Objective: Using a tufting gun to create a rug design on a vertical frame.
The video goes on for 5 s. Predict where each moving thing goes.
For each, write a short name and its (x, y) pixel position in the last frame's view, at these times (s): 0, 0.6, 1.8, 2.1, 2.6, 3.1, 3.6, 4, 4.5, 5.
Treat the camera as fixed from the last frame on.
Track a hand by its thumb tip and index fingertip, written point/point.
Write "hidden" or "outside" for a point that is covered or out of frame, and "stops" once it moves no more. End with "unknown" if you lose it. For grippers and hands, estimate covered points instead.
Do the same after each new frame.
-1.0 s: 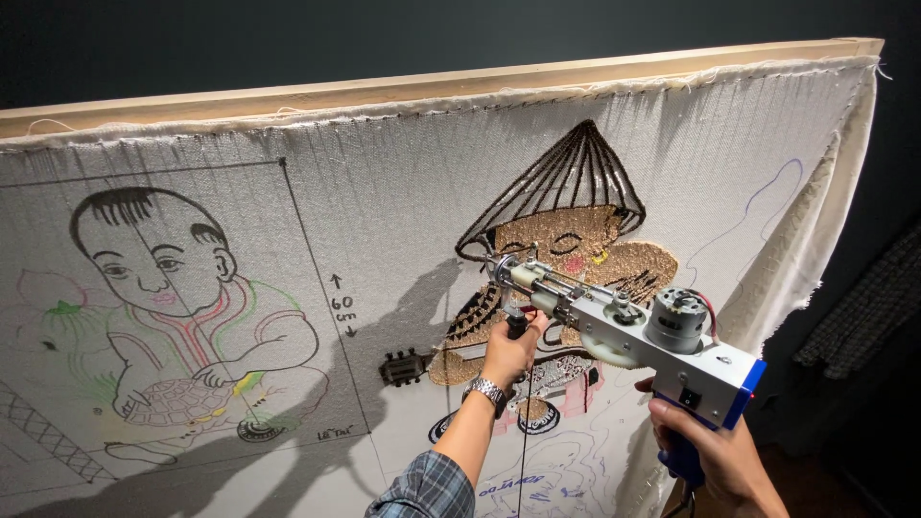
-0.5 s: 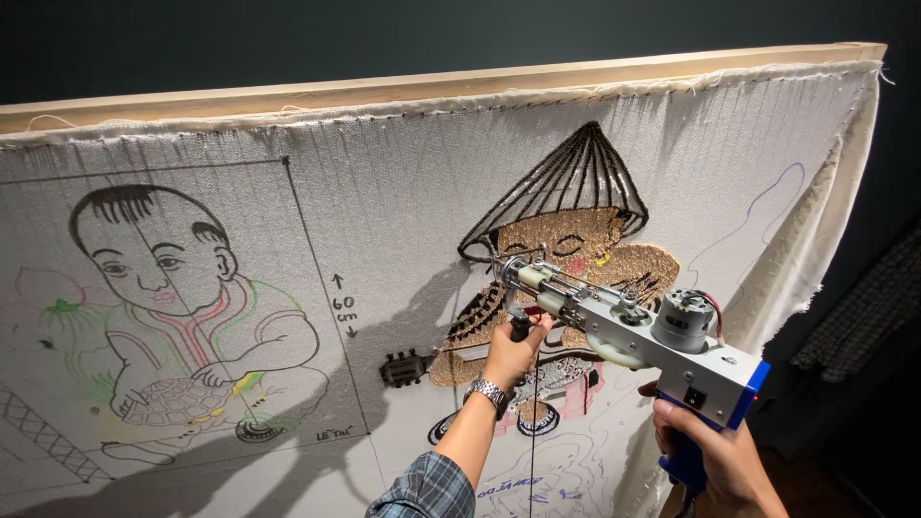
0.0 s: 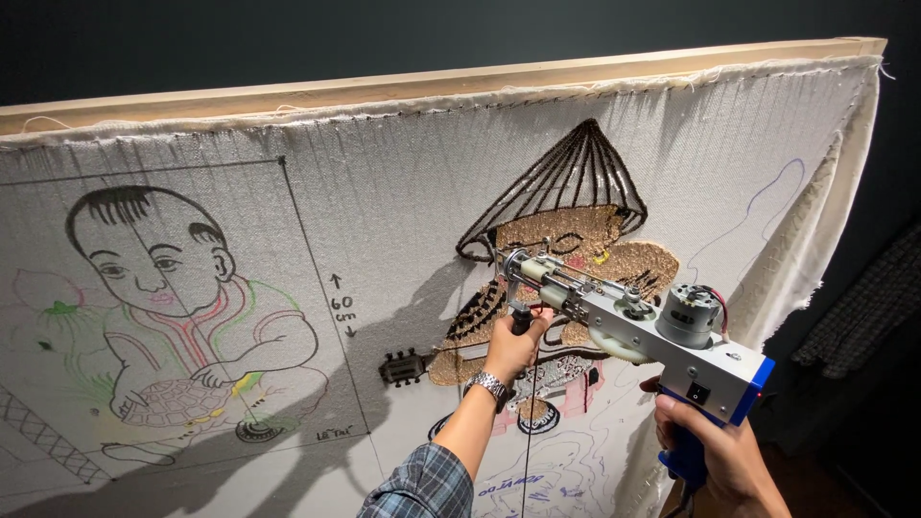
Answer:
silver and blue tufting gun: (659, 344) (655, 337) (634, 327) (622, 321) (583, 321) (572, 322) (575, 317) (577, 315) (586, 322) (633, 344)
left hand: (550, 315)/(548, 324) (544, 316)/(549, 320) (529, 311)/(524, 317) (522, 306)/(517, 314) (501, 291)/(495, 304) (490, 282)/(481, 310) (491, 278)/(480, 304) (493, 277)/(479, 303) (498, 284)/(486, 305) (538, 310)/(532, 311)
right hand: (662, 399)/(652, 390) (658, 394)/(648, 388) (636, 381)/(634, 386) (618, 374)/(619, 379) (559, 365)/(550, 366) (547, 362)/(538, 369) (548, 359)/(537, 367) (552, 359)/(539, 366) (564, 365)/(548, 365) (617, 397)/(596, 390)

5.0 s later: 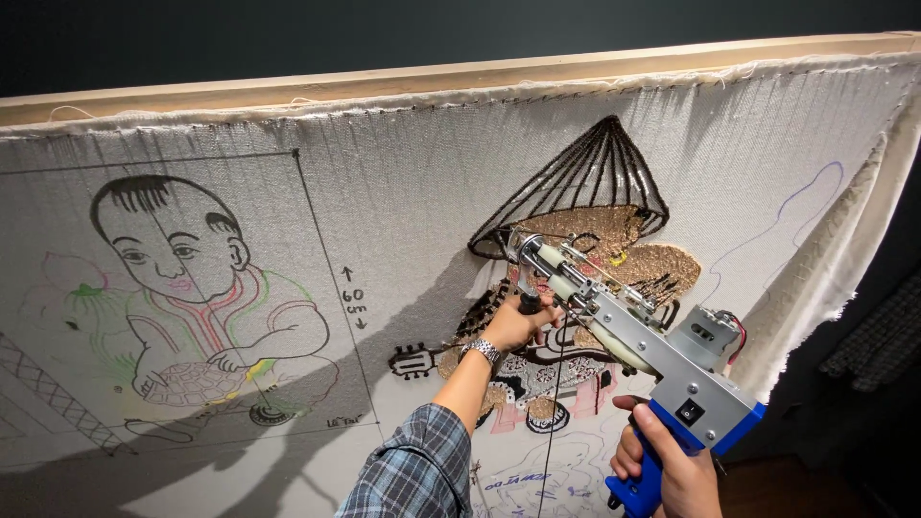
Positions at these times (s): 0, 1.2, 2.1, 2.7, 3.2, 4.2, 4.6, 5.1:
silver and blue tufting gun: (659, 355) (702, 361) (694, 371) (700, 373) (696, 378) stops
left hand: (558, 312)/(552, 312) (504, 252)/(489, 241) (500, 234)/(493, 228) (493, 246)/(478, 230) (492, 249)/(486, 234) (504, 222)/(495, 224) (508, 226)/(493, 226) (525, 254)/(506, 260)
right hand: (642, 412)/(618, 402) (685, 418)/(657, 406) (679, 429)/(656, 418) (684, 430)/(661, 421) stops

